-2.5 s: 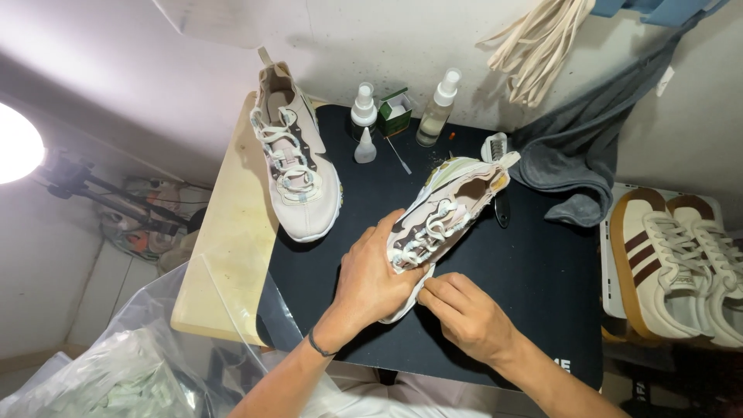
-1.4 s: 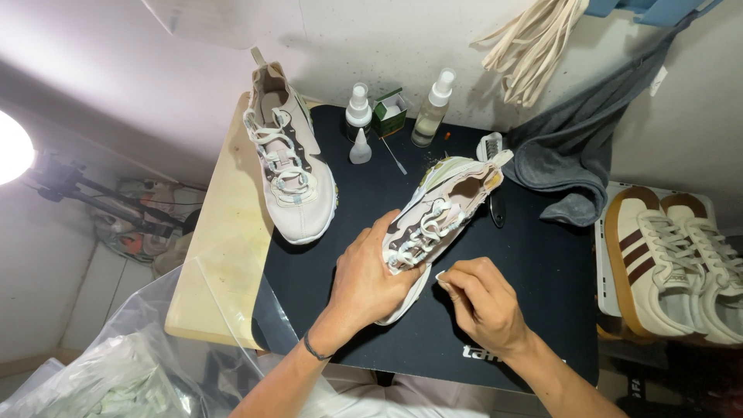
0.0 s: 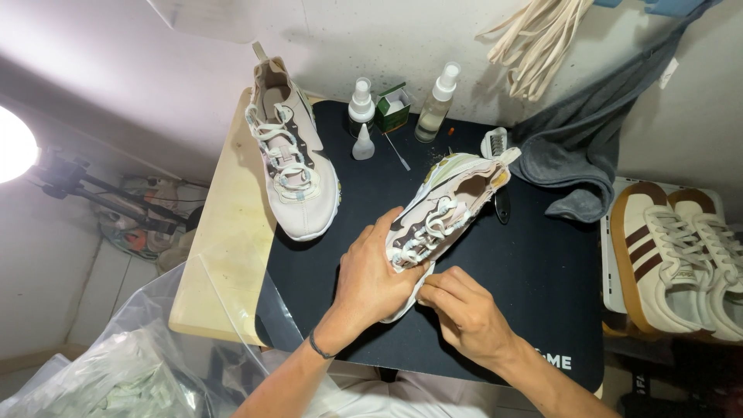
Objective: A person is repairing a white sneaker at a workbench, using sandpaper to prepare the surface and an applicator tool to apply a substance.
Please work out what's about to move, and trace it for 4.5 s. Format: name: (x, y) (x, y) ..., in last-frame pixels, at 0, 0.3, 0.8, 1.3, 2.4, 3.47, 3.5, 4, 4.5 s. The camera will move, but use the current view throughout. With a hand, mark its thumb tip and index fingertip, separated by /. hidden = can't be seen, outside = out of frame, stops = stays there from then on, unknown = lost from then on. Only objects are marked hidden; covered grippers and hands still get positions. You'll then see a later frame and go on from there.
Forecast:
small piece of sandpaper: hidden (428, 293) (430, 274) (431, 269) hidden hidden hidden (430, 268) hidden
right hand: (426, 296)/(419, 295) (440, 290)/(437, 294) (433, 276)/(434, 269) (438, 275)/(431, 273) (433, 298)/(418, 288) (421, 312)/(410, 306) (418, 313)/(409, 310) (440, 283)/(430, 274) (435, 291)/(423, 285)

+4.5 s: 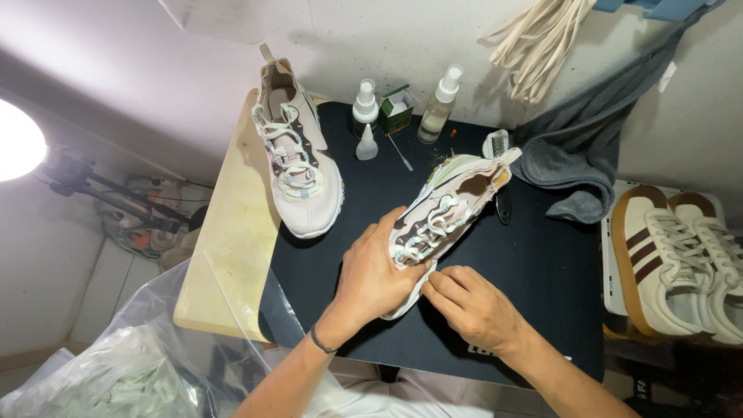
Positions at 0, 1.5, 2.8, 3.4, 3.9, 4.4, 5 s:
small piece of sandpaper: hidden hidden (435, 268) (442, 274) (449, 279) (442, 272) (436, 272)
right hand: (438, 288)/(425, 283) (438, 292)/(421, 293) (447, 273)/(437, 270) (433, 288)/(426, 285) (461, 277)/(455, 279) (450, 276)/(443, 273) (443, 275)/(439, 269)

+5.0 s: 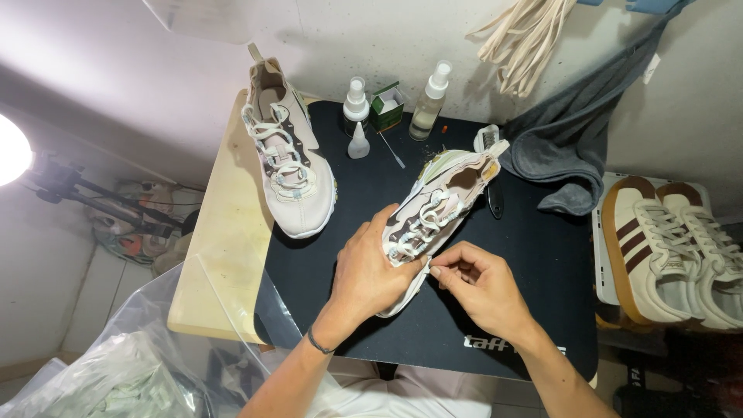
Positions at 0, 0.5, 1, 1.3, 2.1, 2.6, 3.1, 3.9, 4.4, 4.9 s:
small piece of sandpaper: (428, 268) (426, 259) (429, 262) (431, 258) (428, 256) (430, 254) (428, 256) (426, 270) (420, 283) (418, 284)
right hand: (435, 270)/(431, 265) (430, 264)/(443, 250) (430, 272)/(429, 272) (433, 269)/(430, 271) (431, 266)/(430, 270) (434, 263)/(431, 266) (431, 267)/(431, 271) (428, 280)/(428, 285) (423, 289)/(425, 297) (423, 292)/(426, 298)

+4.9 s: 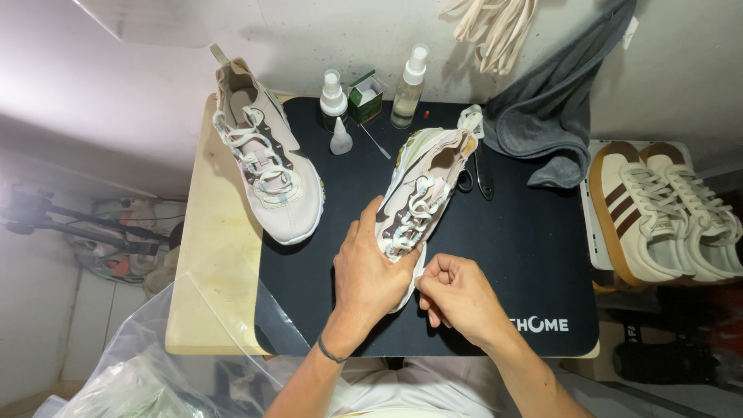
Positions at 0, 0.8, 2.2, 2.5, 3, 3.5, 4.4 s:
small piece of sandpaper: (418, 276) (420, 268) (421, 263) (422, 262) (423, 261) stops
right hand: (423, 284)/(428, 290) (423, 276)/(424, 284) (428, 271)/(428, 278) stops

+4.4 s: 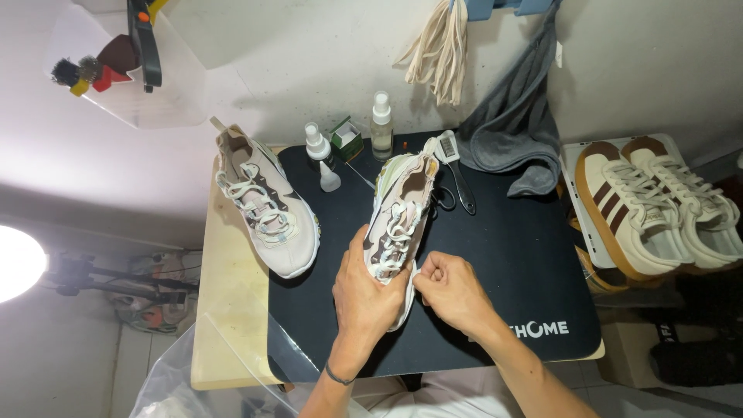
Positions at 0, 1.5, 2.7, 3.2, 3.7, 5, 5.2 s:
right hand: (418, 282)/(422, 291) (416, 279)/(421, 287) (416, 268)/(427, 278) (422, 279)/(427, 285) (421, 297)/(430, 303) (421, 301)/(427, 308) (424, 279)/(428, 285)

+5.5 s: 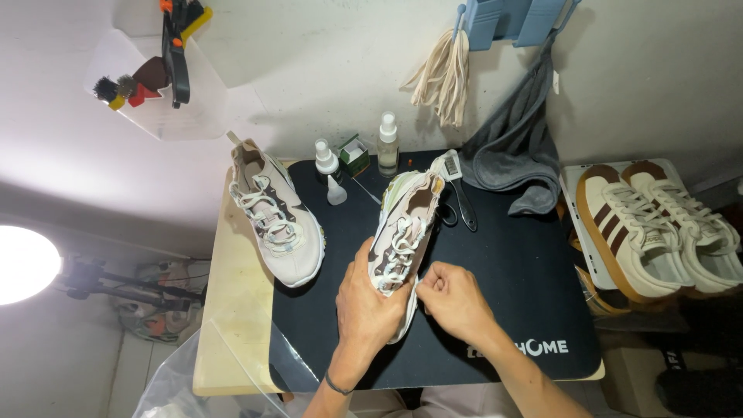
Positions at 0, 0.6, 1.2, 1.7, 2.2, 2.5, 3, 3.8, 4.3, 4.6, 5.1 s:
small piece of sandpaper: hidden hidden hidden hidden hidden hidden hidden (415, 275) (413, 276) (411, 276) (439, 271)
right hand: (426, 291)/(429, 299) (424, 290)/(427, 296) (424, 295)/(427, 302) (421, 316)/(428, 323) (422, 305)/(429, 311) (423, 283)/(430, 291) (422, 302)/(430, 311) (422, 281)/(429, 290) (422, 296)/(429, 304) (420, 281)/(423, 288) (447, 275)/(441, 276)

